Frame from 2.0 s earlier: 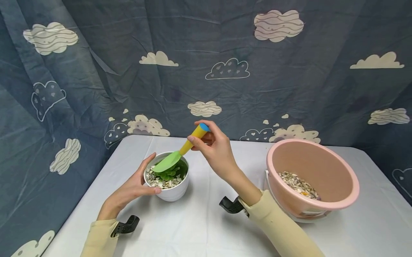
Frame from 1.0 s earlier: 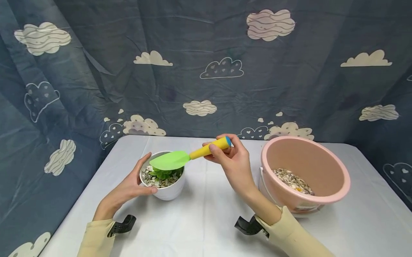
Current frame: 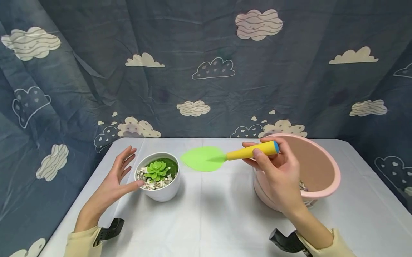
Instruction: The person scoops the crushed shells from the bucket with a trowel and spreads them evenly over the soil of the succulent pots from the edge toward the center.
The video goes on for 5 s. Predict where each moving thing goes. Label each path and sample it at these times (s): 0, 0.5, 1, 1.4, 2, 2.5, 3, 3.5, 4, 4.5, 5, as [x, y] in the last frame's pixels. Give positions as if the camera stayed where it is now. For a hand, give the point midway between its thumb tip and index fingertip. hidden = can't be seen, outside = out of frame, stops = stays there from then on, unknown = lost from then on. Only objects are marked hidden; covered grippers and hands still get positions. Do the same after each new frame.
green trowel with yellow handle: [228, 156] [259, 151] [286, 146] [310, 145] [322, 150] [313, 154] [308, 155] [310, 161] [299, 160] [296, 156] [285, 159]
left hand: [145, 163] [157, 162] [182, 152] [213, 159] [248, 162] [269, 159] [274, 155] stops
right hand: [261, 146] [298, 140] [329, 135] [354, 132] [362, 136] [347, 140] [329, 142] [321, 149] [314, 145] [310, 139] [299, 141]

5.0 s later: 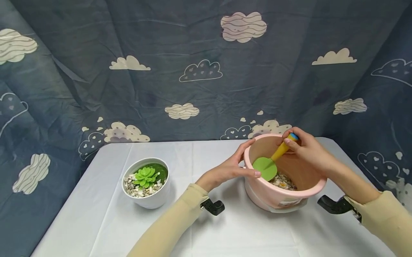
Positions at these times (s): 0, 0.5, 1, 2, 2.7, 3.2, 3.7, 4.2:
green trowel with yellow handle: [274, 158] [269, 159] [272, 165] [281, 171] [279, 167] [289, 167] [298, 166] [301, 161]
right hand: [287, 141] [280, 144] [281, 148] [284, 150] [289, 142] [311, 143] [331, 147] [340, 146]

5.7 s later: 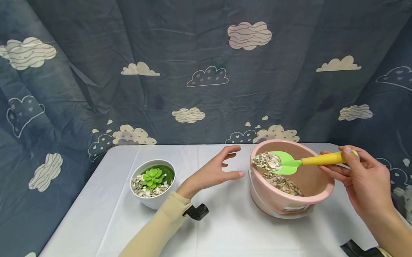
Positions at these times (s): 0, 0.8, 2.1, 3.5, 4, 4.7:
green trowel with yellow handle: [301, 162] [277, 156] [250, 158] [225, 163] [212, 167] [200, 166]
left hand: [248, 159] [225, 156] [165, 168] [152, 177] stops
right hand: [343, 147] [315, 140] [286, 140] [259, 144] [244, 148] [230, 147]

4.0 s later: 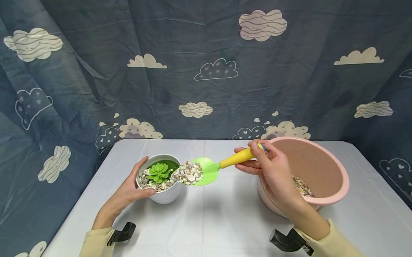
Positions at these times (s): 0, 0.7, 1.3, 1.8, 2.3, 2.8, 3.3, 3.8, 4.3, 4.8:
green trowel with yellow handle: [220, 165] [207, 163] [192, 159] [185, 158] [183, 158] [181, 157] stops
right hand: [254, 146] [239, 145] [222, 144] [212, 142] [209, 142] [203, 140] [200, 140] [200, 140] [201, 139] [203, 139]

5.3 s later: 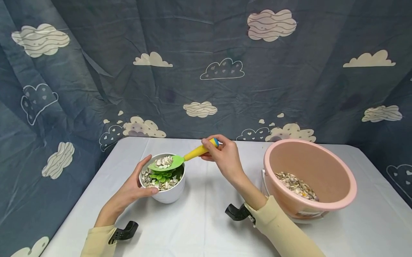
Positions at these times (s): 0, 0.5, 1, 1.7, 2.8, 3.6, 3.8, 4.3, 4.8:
green trowel with yellow handle: [184, 158] [192, 152] [195, 147] [192, 147] stops
right hand: [209, 141] [218, 136] [220, 134] [216, 135] [216, 136] stops

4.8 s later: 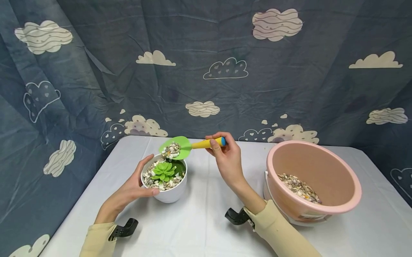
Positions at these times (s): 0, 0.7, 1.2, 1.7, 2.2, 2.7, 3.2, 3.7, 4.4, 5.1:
green trowel with yellow handle: [192, 146] [192, 146] [191, 146] [190, 145] [190, 145] [189, 146] [195, 148] [206, 152] [242, 160] [299, 149]
left hand: [163, 171] [163, 170] [163, 171] [163, 171] [162, 170] [163, 170] [163, 171] [162, 170] [161, 165] [203, 165]

